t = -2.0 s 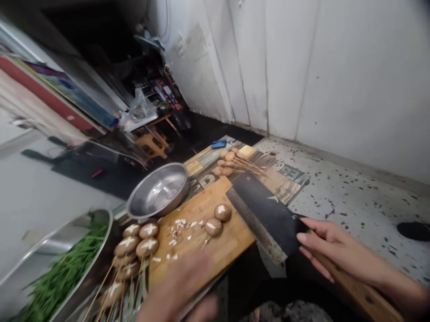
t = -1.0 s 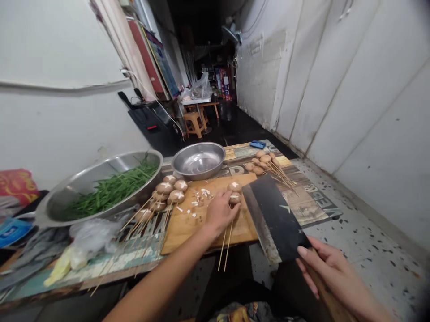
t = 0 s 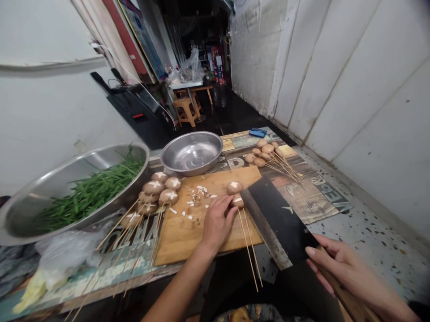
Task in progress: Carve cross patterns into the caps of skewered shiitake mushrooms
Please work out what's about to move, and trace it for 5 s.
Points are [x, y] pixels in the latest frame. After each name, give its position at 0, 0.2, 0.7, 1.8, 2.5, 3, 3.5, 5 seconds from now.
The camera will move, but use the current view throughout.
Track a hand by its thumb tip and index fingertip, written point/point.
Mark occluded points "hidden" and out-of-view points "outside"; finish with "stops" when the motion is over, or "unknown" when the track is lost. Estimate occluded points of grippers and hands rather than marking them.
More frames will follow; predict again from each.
right hand: [299, 253]/[313, 266] [300, 254]/[314, 266] [297, 251]/[309, 263] [300, 250]/[312, 263] [295, 248]/[307, 262] [301, 248]/[314, 265] [305, 274]/[293, 262] [307, 253]/[304, 253]

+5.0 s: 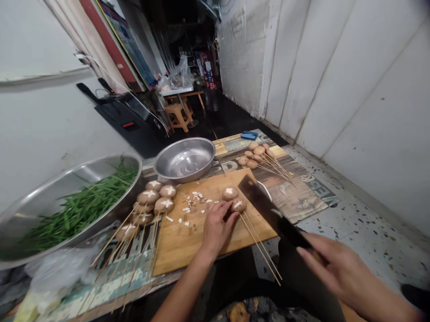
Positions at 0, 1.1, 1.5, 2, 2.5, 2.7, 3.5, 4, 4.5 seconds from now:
cleaver with wooden handle: [284, 225] [266, 243] [268, 241] [289, 228] [289, 225] [285, 224] [282, 227] [281, 227] [295, 208]
left hand: [237, 211]/[235, 202] [231, 213]/[234, 212] [232, 213]/[236, 213] [236, 212]/[236, 203] [234, 212]/[235, 202] [234, 212]/[236, 202] [235, 212]/[237, 202] [235, 203]/[238, 203] [193, 200]/[196, 195]
right hand: [299, 247]/[297, 247] [313, 285]/[276, 254] [303, 276]/[275, 249] [304, 242]/[311, 249] [303, 240]/[313, 247] [299, 237]/[308, 244] [298, 235]/[306, 242] [297, 239]/[306, 247] [305, 234]/[305, 235]

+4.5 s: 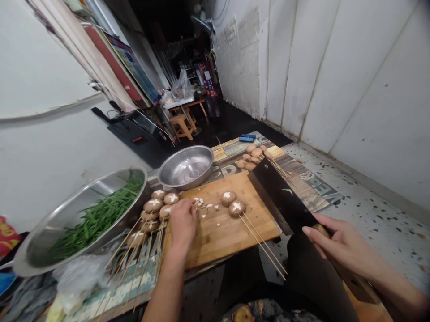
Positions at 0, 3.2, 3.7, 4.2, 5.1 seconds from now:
cleaver with wooden handle: [290, 207] [357, 220] [313, 209] [278, 201] [242, 191]
right hand: [300, 233]/[302, 234] [371, 262]/[352, 237] unknown

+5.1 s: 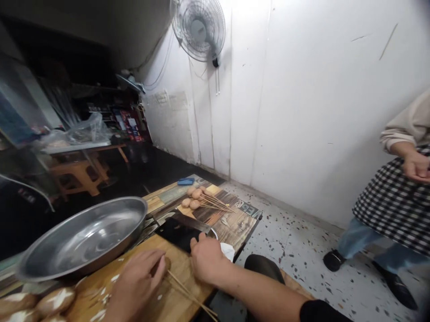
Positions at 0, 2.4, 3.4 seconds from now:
shiitake mushroom skewer: [164, 263] [151, 267] [151, 267]
left hand: [165, 258]/[167, 257] [180, 226]/[184, 222] [191, 248]/[169, 212]
right hand: [190, 259]/[193, 248] [243, 264]/[245, 259] [212, 231]/[199, 190]

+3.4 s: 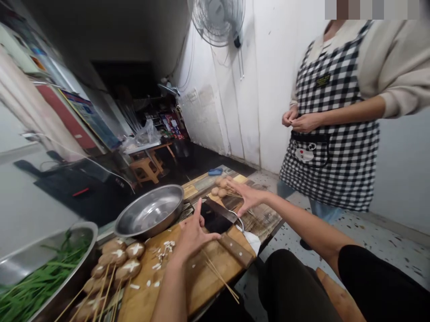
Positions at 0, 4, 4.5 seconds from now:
right hand: [238, 219]/[225, 179] [220, 191]/[223, 171] [221, 188]/[222, 174]

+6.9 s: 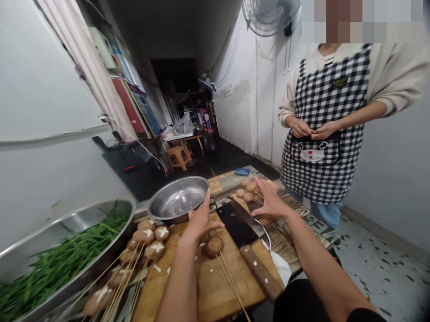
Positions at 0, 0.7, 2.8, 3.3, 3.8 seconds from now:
left hand: [221, 222]/[208, 190] [211, 210]/[209, 189] unknown
right hand: [249, 208]/[252, 178] [262, 182]/[275, 161] [272, 173]/[281, 130] [252, 217]/[258, 230] [257, 217]/[250, 231]

